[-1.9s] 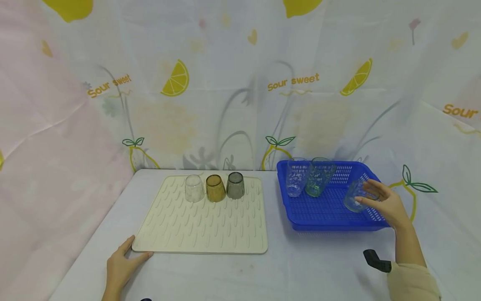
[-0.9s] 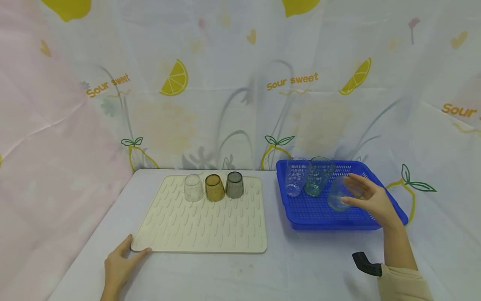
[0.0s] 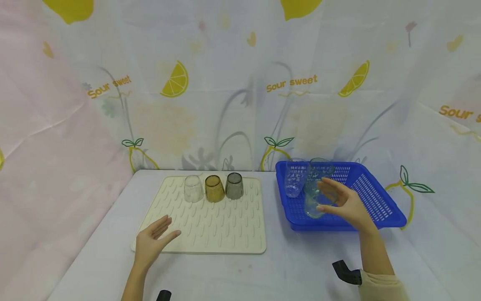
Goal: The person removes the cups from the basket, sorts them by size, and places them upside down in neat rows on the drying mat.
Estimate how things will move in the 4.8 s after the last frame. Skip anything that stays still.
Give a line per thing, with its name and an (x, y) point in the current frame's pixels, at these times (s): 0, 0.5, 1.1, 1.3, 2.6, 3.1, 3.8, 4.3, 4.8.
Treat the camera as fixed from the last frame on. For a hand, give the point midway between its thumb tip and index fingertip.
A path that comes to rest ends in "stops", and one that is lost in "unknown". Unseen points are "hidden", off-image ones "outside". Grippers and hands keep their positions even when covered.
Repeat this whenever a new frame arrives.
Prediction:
small pale green glass: (318, 200) (298, 205) (279, 206) (273, 208) (259, 211) (258, 211) (259, 208) (262, 209) (260, 192)
left hand: (168, 225) (201, 215) (226, 211) (236, 210) (255, 209) (253, 207) (249, 206) (249, 215) (223, 225)
right hand: (317, 195) (296, 199) (276, 203) (269, 204) (258, 206) (254, 220) (262, 214) (266, 204) (265, 186)

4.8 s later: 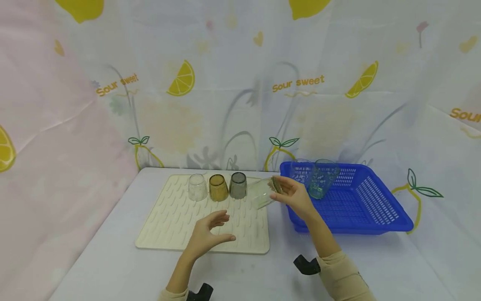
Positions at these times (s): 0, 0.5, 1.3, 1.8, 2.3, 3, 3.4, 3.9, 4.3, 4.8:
small pale green glass: (265, 192) (264, 179) (260, 175) (258, 175) (258, 178) (256, 183) stops
left hand: (226, 224) (181, 235) (136, 244) stops
right hand: (269, 187) (268, 172) (260, 167) (255, 167) (253, 170) (252, 177) (255, 176) (270, 167) (295, 166) (302, 169)

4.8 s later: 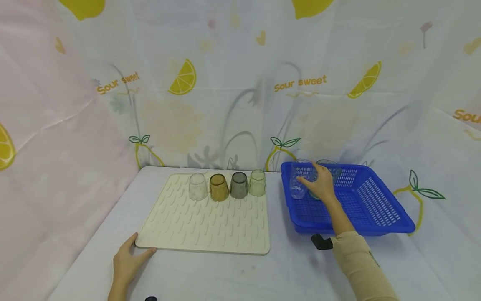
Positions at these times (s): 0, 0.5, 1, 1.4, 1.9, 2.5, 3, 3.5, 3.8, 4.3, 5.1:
tall clear cup: (300, 179) (300, 179) (299, 178) (300, 180) (303, 182) (309, 185) (309, 187) (292, 197) (284, 202) (265, 211) (262, 215)
right hand: (303, 170) (301, 168) (297, 170) (298, 171) (302, 175) (310, 178) (309, 178) (289, 190) (277, 196) (260, 208) (257, 210)

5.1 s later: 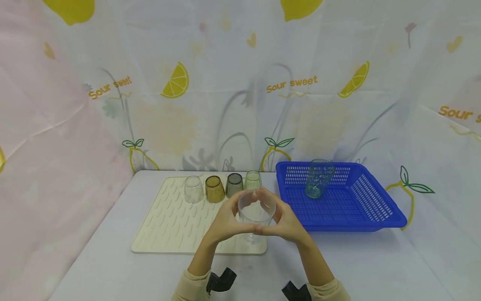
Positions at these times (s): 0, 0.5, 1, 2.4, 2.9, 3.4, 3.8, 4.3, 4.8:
tall clear cup: (256, 214) (254, 214) (250, 213) (247, 216) (244, 210) (241, 209) (238, 209) (231, 208) (223, 206)
left hand: (254, 209) (252, 207) (241, 206) (221, 229) (172, 238) (131, 250) (131, 252) (137, 249) (138, 249)
right hand: (253, 210) (246, 227) (253, 229) (251, 199) (241, 196) (237, 194) (233, 192) (227, 192) (219, 192)

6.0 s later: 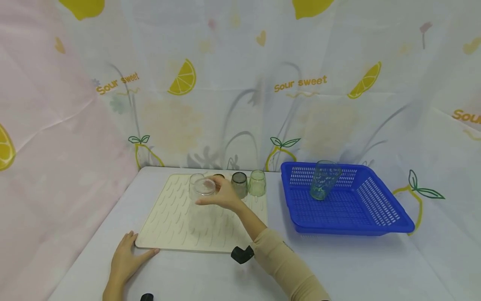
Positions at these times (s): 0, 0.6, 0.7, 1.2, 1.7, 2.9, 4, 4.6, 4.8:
tall clear cup: (203, 206) (190, 206) (187, 205) (174, 205) stops
right hand: (196, 191) (181, 191) (178, 192) (164, 194) (163, 196) (194, 193) (267, 181) (293, 183) (301, 183)

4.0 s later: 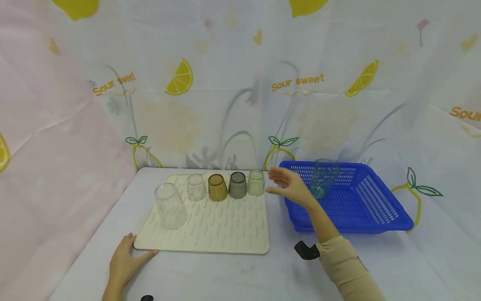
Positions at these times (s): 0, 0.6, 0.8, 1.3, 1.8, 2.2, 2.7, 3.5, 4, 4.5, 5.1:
tall green cup: (323, 178) (323, 178) (323, 178) (323, 178) (323, 178) (324, 178) (321, 180) (320, 184) (320, 180) (312, 188) (292, 198)
left hand: (140, 246) (141, 246) (141, 246) (141, 246) (141, 246) (142, 246) (140, 246) (138, 246) (149, 236) (186, 222) (219, 210)
right hand: (265, 180) (291, 182) (299, 182) (322, 176) (336, 168) (327, 169) (323, 171) (322, 173) (325, 169) (312, 178) (292, 190)

